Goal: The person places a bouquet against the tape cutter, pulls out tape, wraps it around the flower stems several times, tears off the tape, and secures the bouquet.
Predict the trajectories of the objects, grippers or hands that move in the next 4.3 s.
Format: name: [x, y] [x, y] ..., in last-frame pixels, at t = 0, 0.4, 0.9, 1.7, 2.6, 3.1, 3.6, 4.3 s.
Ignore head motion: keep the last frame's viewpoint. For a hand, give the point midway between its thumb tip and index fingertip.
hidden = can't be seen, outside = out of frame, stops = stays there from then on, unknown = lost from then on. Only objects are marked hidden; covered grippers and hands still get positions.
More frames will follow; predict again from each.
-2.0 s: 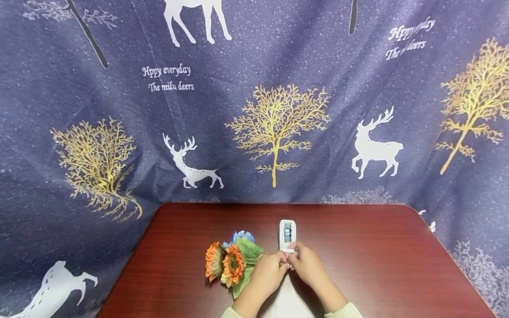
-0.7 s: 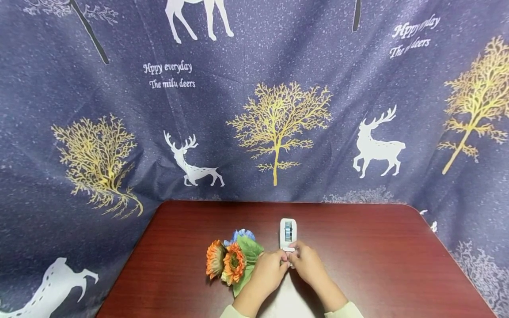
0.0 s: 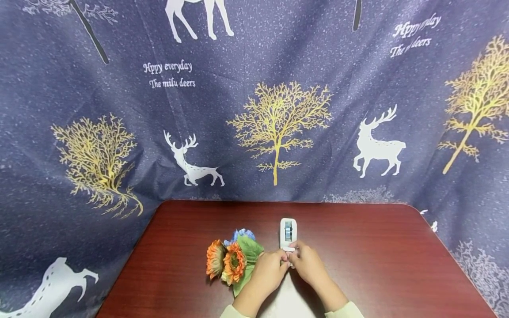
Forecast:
bouquet of orange, blue and white artificial flowers: [242, 261] [242, 261] [243, 260] [242, 260] [240, 261] [238, 261] [235, 256] [238, 234]
left hand: [288, 264] [288, 264] [289, 264] [287, 266] [288, 270] [286, 267] [281, 261] [282, 245]
right hand: [287, 253] [288, 253] [288, 253] [288, 254] [293, 247] [295, 260] [291, 270] [290, 257]

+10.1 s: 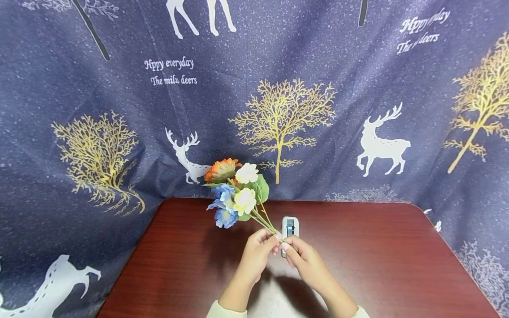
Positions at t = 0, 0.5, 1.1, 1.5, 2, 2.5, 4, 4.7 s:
bouquet of orange, blue and white artificial flowers: [246, 201] [246, 200] [244, 201] [239, 204] [235, 207] [233, 210] [235, 210] [240, 205]

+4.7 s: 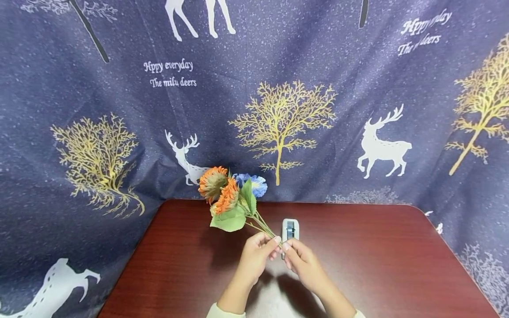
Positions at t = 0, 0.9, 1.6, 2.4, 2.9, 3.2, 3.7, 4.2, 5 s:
bouquet of orange, blue and white artificial flowers: [240, 207] [262, 188] [285, 190] [325, 205] [338, 217] [340, 224] [335, 228] [331, 230] [330, 229]
left hand: [278, 244] [286, 243] [288, 249] [298, 258] [297, 263] [299, 272] [299, 277] [297, 278] [294, 276]
right hand: [282, 252] [285, 248] [291, 234] [305, 228] [317, 232] [320, 238] [319, 244] [316, 250] [315, 252]

